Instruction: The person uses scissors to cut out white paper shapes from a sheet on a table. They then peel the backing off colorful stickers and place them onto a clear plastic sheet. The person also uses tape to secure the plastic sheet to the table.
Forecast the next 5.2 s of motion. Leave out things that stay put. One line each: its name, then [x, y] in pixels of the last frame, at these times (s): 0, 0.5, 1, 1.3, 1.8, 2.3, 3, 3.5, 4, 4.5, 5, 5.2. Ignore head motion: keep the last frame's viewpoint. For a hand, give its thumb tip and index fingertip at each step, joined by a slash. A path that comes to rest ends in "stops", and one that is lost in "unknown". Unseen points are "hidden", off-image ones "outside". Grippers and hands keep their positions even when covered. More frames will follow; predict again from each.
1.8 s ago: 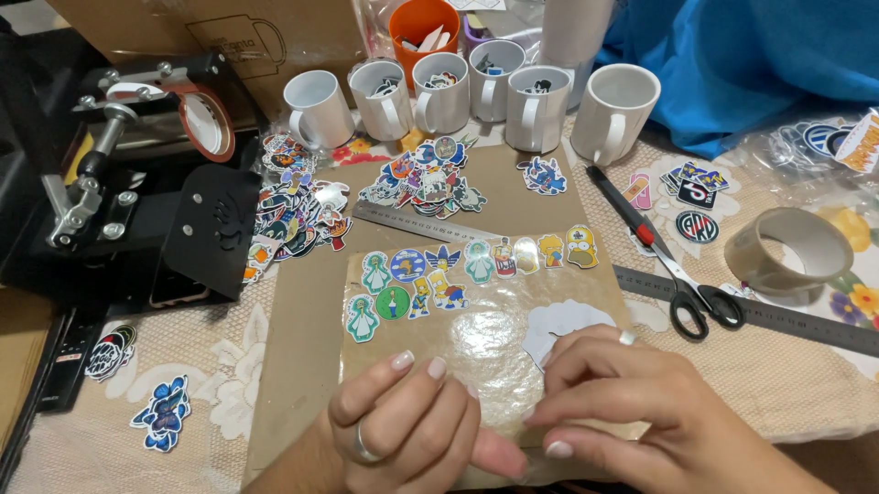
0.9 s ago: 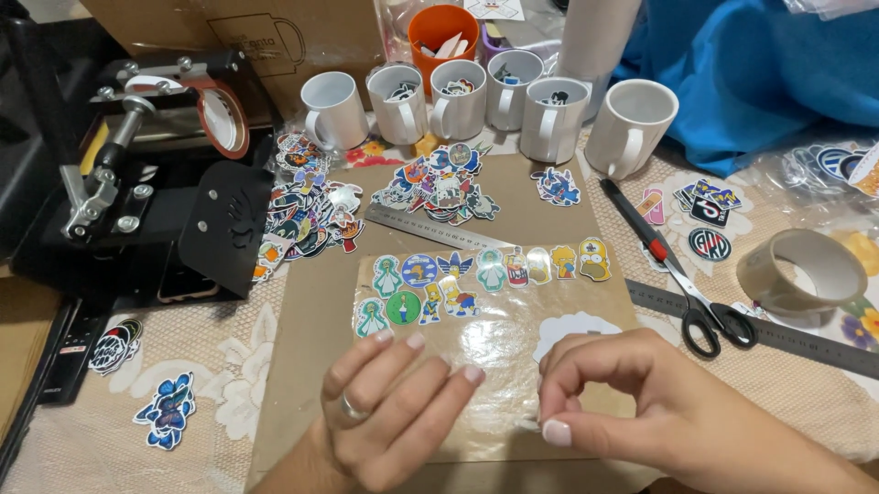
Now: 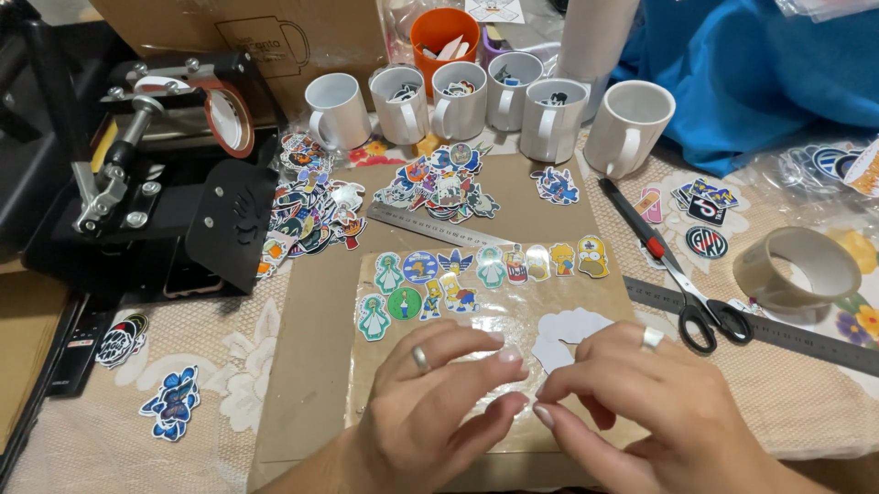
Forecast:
green and white Virgin Mary sticker: [554, 327] [554, 327] [554, 327] [554, 327] [554, 327] [554, 327] [562, 323] [558, 365] [497, 344] [415, 351] [387, 372] [493, 335]
left hand: [515, 393]/[512, 360] [525, 407]/[516, 313] [527, 417]/[534, 374] [548, 406]/[544, 397] [523, 357]/[518, 355] [514, 349]/[512, 349] [508, 347]/[509, 336] [540, 376]/[542, 363] [480, 354]/[483, 348] [372, 404]/[349, 336] [382, 423]/[352, 346] [382, 421]/[361, 348]
right hand: [539, 406]/[548, 402] [568, 415]/[551, 399] [554, 415]/[566, 405] [567, 421]/[572, 407] [607, 402]/[608, 373] [571, 346]/[581, 327] [569, 349]/[579, 330] [567, 383]/[552, 385] [515, 350]/[513, 342] [428, 353]/[437, 353] [401, 374]/[413, 370] [506, 340]/[518, 332]

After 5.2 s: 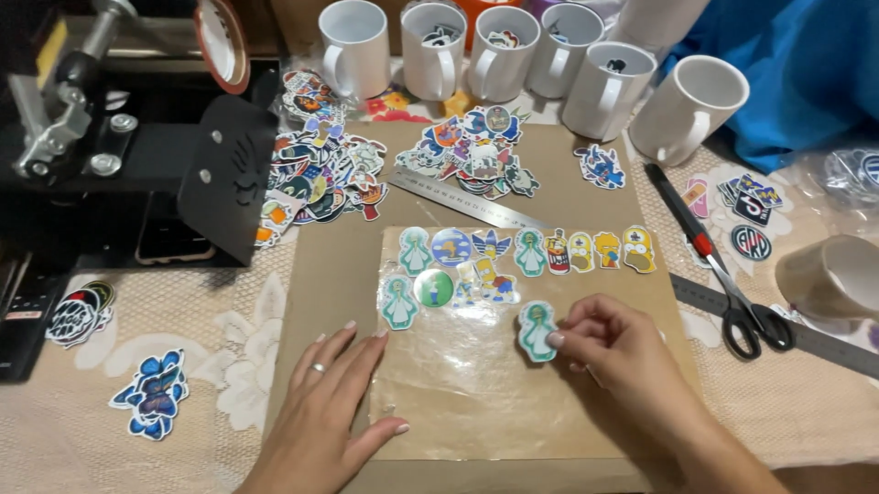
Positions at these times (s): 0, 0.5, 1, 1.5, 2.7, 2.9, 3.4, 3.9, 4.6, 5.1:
green and white Virgin Mary sticker: [537, 332] [536, 301] [534, 298] [545, 299] hidden hidden [545, 297] hidden hidden hidden
roll of clear packing tape: [834, 280] [834, 280] [834, 280] [834, 280] [834, 280] [834, 280] [828, 271] [543, 256] [507, 266] [497, 266]
left hand: [406, 420]/[386, 338] [518, 359]/[512, 293] [520, 378]/[522, 303] [527, 385]/[529, 305] [510, 324]/[513, 267] [511, 333]/[519, 282] [512, 325]/[526, 287] [517, 343]/[483, 246] [528, 326]/[524, 301] [492, 309]/[482, 221]
right hand: [546, 337]/[560, 329] [541, 300]/[568, 304] [540, 305]/[556, 306] [574, 302]/[558, 289] [422, 270]/[461, 294] [511, 255]/[504, 217] [819, 306]/[840, 266] [579, 298]/[575, 276] [520, 320]/[519, 289] [533, 314]/[523, 298]

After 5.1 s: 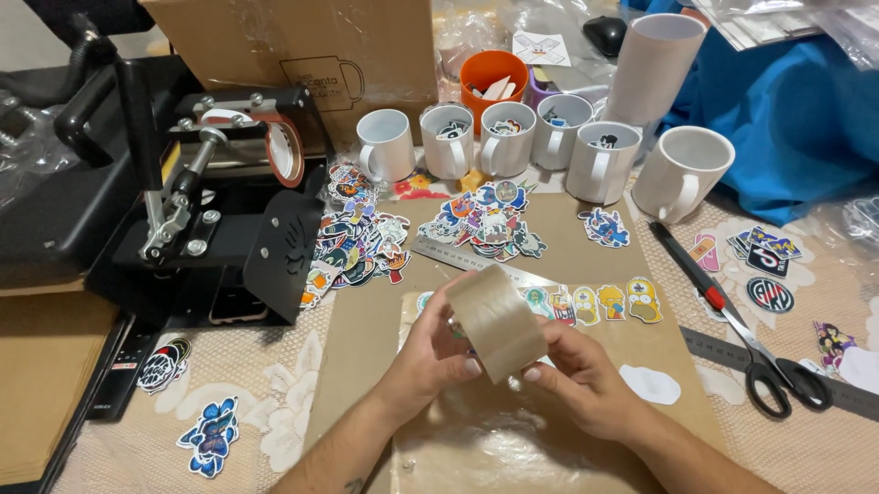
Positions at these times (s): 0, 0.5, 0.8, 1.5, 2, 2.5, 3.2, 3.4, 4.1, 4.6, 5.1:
roll of clear packing tape: [496, 324] [498, 357] [490, 368] [480, 351] [484, 345] [478, 356] [486, 358] [483, 361] stops
left hand: [480, 362]/[480, 284] [472, 336]/[489, 309] [472, 343]/[488, 322] [453, 340]/[472, 293] [467, 343]/[477, 288] [452, 338]/[469, 290] [460, 340]/[477, 298] [461, 338]/[478, 298] [462, 338]/[478, 298] [454, 329]/[471, 295] [449, 335]/[478, 301]
right hand: [530, 369]/[521, 354] [484, 401]/[509, 345] [486, 398]/[498, 332] [487, 390]/[521, 328] [497, 388]/[517, 359] [489, 401]/[512, 357] [488, 420]/[512, 353] [487, 421]/[520, 359] [484, 420]/[512, 361] [521, 366]/[509, 350] [524, 365]/[523, 365]

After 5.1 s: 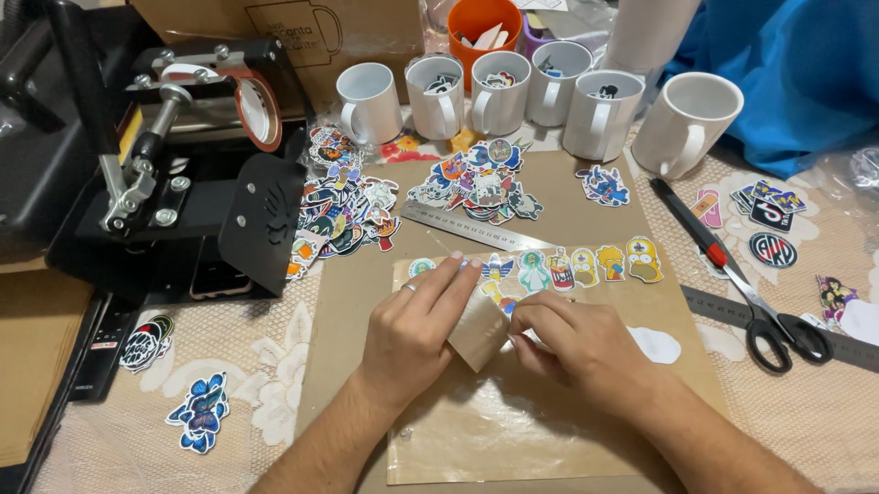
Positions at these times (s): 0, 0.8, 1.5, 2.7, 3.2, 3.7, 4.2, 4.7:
roll of clear packing tape: [479, 329] [511, 293] [505, 299] [506, 311] [503, 365] [535, 398] [556, 431] [540, 415]
left hand: [443, 301]/[473, 265] [461, 294]/[475, 263] [466, 291]/[471, 296] [463, 287]/[469, 293] [487, 316]/[489, 305] [541, 334]/[541, 347] [491, 337]/[605, 316] [500, 343]/[504, 373]
right hand: [523, 330]/[522, 330] [500, 348]/[507, 333] [494, 352]/[496, 336] [489, 354]/[511, 340] [472, 415]/[493, 347] [474, 411]/[501, 416] [757, 347]/[751, 319] [788, 356]/[790, 317]

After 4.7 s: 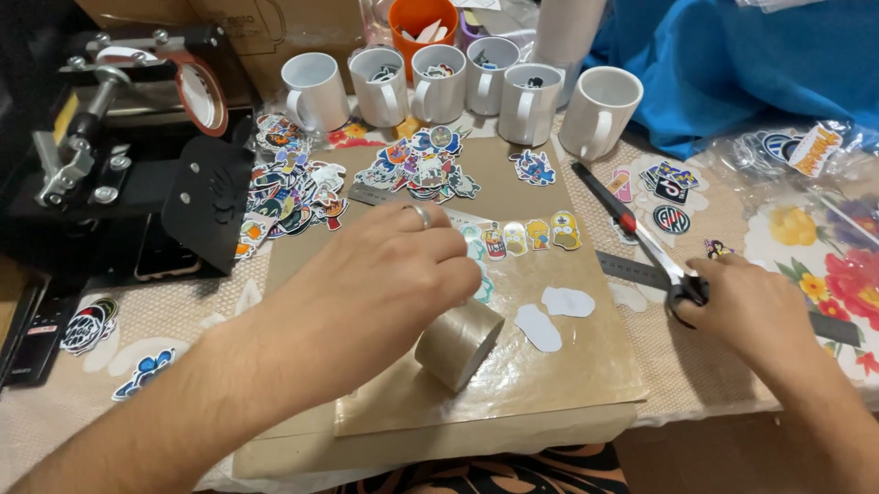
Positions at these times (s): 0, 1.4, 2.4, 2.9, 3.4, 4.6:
roll of clear packing tape: [459, 344] [457, 343] [470, 336] [456, 343] [465, 346] [472, 331]
black-handled scissors: [677, 277] [586, 301] [590, 303] [585, 303] [588, 297] [580, 309]
left hand: [425, 287]/[428, 311] [471, 246]/[479, 273] [460, 241]/[479, 263] [489, 298]/[523, 169] [479, 292]/[531, 197] [483, 277]/[524, 160]
right hand: [684, 306]/[687, 274] [586, 360]/[580, 317] [590, 352]/[578, 314] [590, 340]/[587, 313] [609, 310]/[591, 294] [584, 368]/[582, 321]

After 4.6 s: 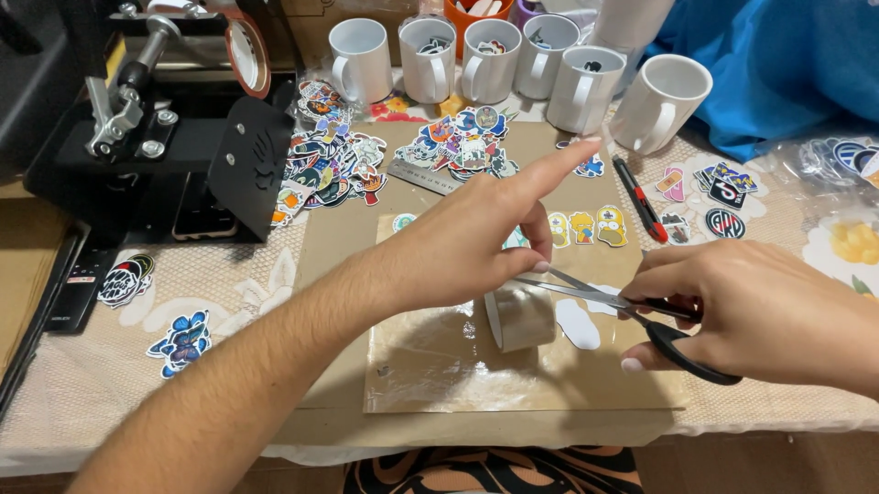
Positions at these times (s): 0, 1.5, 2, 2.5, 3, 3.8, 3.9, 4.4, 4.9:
black-handled scissors: [632, 305] [628, 303] [627, 301] [667, 297] [743, 301] [751, 307] stops
left hand: [535, 262]/[598, 139] [537, 258]/[598, 145] [512, 289]/[515, 156] [523, 292]/[524, 153] [520, 289]/[504, 161] [517, 284]/[492, 158] stops
right hand: [627, 366]/[627, 317] [625, 360]/[619, 320] [627, 341]/[622, 307] [673, 293]/[683, 287] [750, 343]/[761, 305] [549, 290]/[569, 300] [551, 290]/[569, 298] [555, 287]/[557, 287] [526, 320]/[529, 297]

